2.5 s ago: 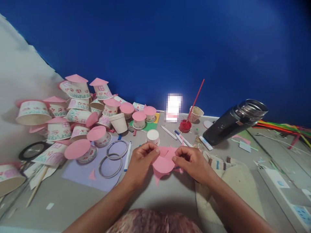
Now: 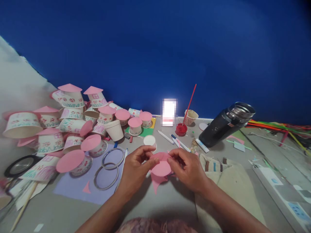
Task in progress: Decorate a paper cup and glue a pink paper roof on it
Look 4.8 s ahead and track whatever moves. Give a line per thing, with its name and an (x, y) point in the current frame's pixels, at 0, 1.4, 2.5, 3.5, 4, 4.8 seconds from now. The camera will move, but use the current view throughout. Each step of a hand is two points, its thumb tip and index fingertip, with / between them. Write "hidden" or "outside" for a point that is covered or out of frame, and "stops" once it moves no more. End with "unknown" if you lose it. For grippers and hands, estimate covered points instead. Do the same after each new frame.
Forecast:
pink paper circle: (161, 165) (155, 165) (152, 165) (152, 168) (154, 169) (154, 170)
white and blue glue stick: (202, 146) (203, 147) (162, 162) (165, 165) (171, 160) (165, 166)
left hand: (158, 160)/(155, 152) (158, 162)/(153, 162) (154, 164)/(158, 155) (158, 172)/(162, 161) (157, 171)/(161, 169) (155, 165)/(157, 155)
right hand: (169, 160)/(168, 162) (203, 152)/(204, 152) (167, 166)/(166, 164) (165, 167)/(166, 164) (171, 163)/(171, 161) (166, 167)/(166, 166)

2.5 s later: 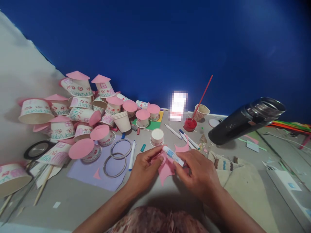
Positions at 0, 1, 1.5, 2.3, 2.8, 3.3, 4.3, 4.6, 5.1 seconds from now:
pink paper circle: (161, 157) (161, 160) (162, 162) (163, 162) (162, 163) (163, 161) (159, 155) (161, 158) (164, 163)
white and blue glue stick: (173, 155) (177, 159) (183, 155) (176, 160) (176, 162) (191, 144) (190, 148) (179, 167) (179, 170)
left hand: (163, 157)/(167, 147) (167, 165)/(171, 154) (166, 164)/(169, 162) (165, 158)/(166, 148) (167, 167)/(168, 151) (164, 160)/(164, 149) (156, 148)/(153, 150) (159, 151)/(155, 152) (166, 155)/(160, 155)
right hand: (177, 160)/(175, 158) (176, 161)/(175, 158) (181, 157)/(181, 155) (176, 161)/(175, 160) (176, 161)/(176, 162) (192, 145)/(192, 143) (193, 141)/(192, 144) (173, 156)/(173, 157) (174, 161)/(172, 162)

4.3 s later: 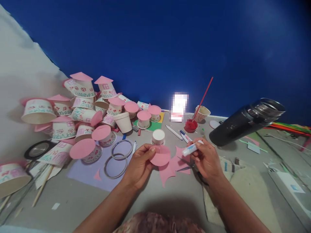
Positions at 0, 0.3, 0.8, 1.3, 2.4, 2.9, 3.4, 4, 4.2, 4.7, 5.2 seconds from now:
pink paper circle: (160, 155) (163, 158) (165, 164) (160, 155) (164, 165) (166, 170) (166, 167) (171, 165) (181, 170) (171, 167) (171, 173)
white and blue glue stick: (192, 148) (181, 167) (182, 171) (183, 169) hidden hidden hidden hidden (190, 190) (187, 178) (190, 180)
left hand: (158, 148)/(155, 150) (161, 151)/(157, 152) (168, 156)/(162, 156) (158, 148)/(154, 150) (165, 157)/(162, 159) (167, 160)/(167, 162) (164, 158)/(165, 161) (160, 151)/(167, 150) (168, 163)/(174, 152) (170, 165)/(165, 168) (171, 169)/(167, 169)
right hand: (195, 141)/(193, 145) (175, 156)/(175, 158) (176, 162)/(174, 163) (177, 155)/(176, 157) (168, 158)/(169, 162) (170, 160)/(169, 165) (172, 159)/(173, 165) (173, 157)/(179, 165) (175, 164)/(179, 172) (178, 156)/(176, 165) (171, 164)/(177, 170)

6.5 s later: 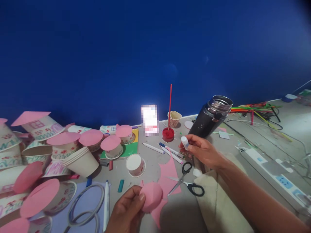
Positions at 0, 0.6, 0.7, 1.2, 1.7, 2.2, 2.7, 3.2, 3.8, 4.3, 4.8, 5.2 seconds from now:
pink paper circle: (151, 196) (152, 196) (152, 196) (151, 197) (153, 200) (153, 198) (149, 195) (138, 191) (96, 226) outside (135, 190) (130, 206)
white and blue glue stick: (186, 144) (182, 136) (182, 135) stops
left hand: (147, 192)/(146, 196) (149, 191)/(147, 194) (149, 193)/(147, 196) (147, 194)/(144, 199) (147, 205)/(146, 202) (142, 197)/(150, 194) (151, 200)/(151, 197) (135, 194)/(135, 187) outside/(94, 217) outside (130, 200)/(139, 185) (108, 181)/(134, 175)
right hand: (186, 146)/(180, 141) (179, 140)/(179, 136) (179, 138)/(178, 134) (181, 138)/(179, 134) (158, 210)/(156, 198) (159, 194)/(162, 194) (158, 187)/(163, 190) (174, 166)/(174, 167) (159, 210)/(163, 209) (192, 183)/(195, 184) (155, 189)/(150, 184) (142, 214)/(138, 209)

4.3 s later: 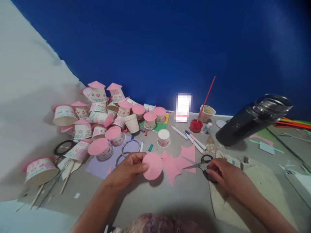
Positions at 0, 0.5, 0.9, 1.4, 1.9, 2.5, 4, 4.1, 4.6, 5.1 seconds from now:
pink paper circle: (152, 166) (165, 145) (160, 154) (162, 166) (159, 168) (164, 163) (163, 153) (165, 152) (167, 151) (169, 150)
white and blue glue stick: (207, 127) (207, 127) (207, 127) (207, 127) (207, 127) (204, 147) (179, 152) (176, 154) (173, 152) (174, 149)
left hand: (151, 167)/(153, 166) (163, 147)/(167, 145) (150, 134)/(164, 139) (159, 151)/(168, 155) (159, 153)/(166, 157) (164, 156)/(168, 152) (154, 136)/(167, 140) (154, 136)/(168, 140) unknown
right hand: (207, 170)/(209, 172) (179, 150)/(173, 150) (166, 161)/(163, 158) (218, 155)/(218, 160) (210, 132)/(211, 128) (201, 145)/(203, 149) (178, 154)/(174, 148) (175, 158)/(170, 152) (173, 154)/(169, 149) (176, 152)/(171, 148)

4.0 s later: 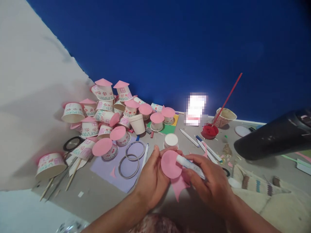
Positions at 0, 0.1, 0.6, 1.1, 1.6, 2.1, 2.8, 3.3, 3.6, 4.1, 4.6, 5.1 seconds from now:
pink paper circle: (171, 164) (173, 163) (176, 163) (179, 162) (181, 163) (180, 163) (183, 162) (178, 160) (176, 159) (173, 164) (178, 167) (178, 166)
white and blue glue stick: (190, 166) (187, 168) (184, 165) (185, 162) (188, 161) (187, 159) (187, 158) (186, 159) (182, 162) (183, 163) (179, 163) (180, 162)
right hand: (190, 167)/(185, 159) (185, 172)/(180, 163) (183, 168)/(178, 159) (187, 167)/(181, 157) (189, 164)/(183, 156) (191, 166)/(183, 159) (190, 164)/(184, 156) (191, 165)/(185, 159) (190, 168)/(183, 161) (189, 168)/(182, 161) stops

